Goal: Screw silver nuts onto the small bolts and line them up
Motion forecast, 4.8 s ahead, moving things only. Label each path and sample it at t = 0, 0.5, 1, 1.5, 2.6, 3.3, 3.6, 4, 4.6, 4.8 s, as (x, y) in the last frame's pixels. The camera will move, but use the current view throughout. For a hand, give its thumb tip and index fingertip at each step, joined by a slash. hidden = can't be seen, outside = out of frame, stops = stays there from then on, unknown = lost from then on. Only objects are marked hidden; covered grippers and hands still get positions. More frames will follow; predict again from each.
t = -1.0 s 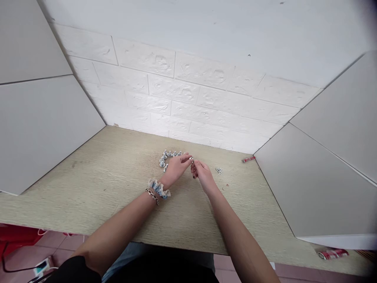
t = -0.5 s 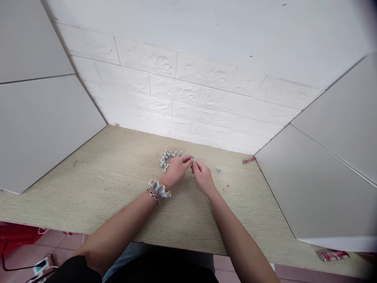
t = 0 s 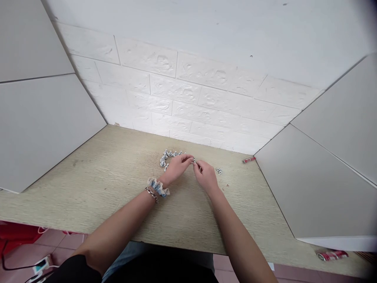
small bolt with silver nut: (194, 160) (193, 163) (193, 163) (194, 163) (200, 163) (187, 168) (184, 163) stops
small silver bolt: hidden hidden hidden hidden (170, 167) (170, 167) (170, 167) (171, 168) (196, 164) (197, 162)
left hand: (194, 159)/(196, 161) (191, 162)/(195, 163) (198, 167)/(197, 167) (198, 165)/(197, 165) (206, 181)/(202, 194) (204, 200)/(200, 208) (202, 203)/(201, 210) (201, 209)/(198, 213) (194, 163)/(199, 166) (196, 163)/(199, 165)
right hand: (195, 165)/(194, 170) (192, 166)/(191, 165) (194, 168)/(190, 163) (194, 167)/(192, 163) (197, 164)/(199, 167) (189, 169)/(189, 165) (188, 165)/(187, 162) (170, 169)/(170, 168) (197, 162)/(197, 164) (198, 160)/(194, 160)

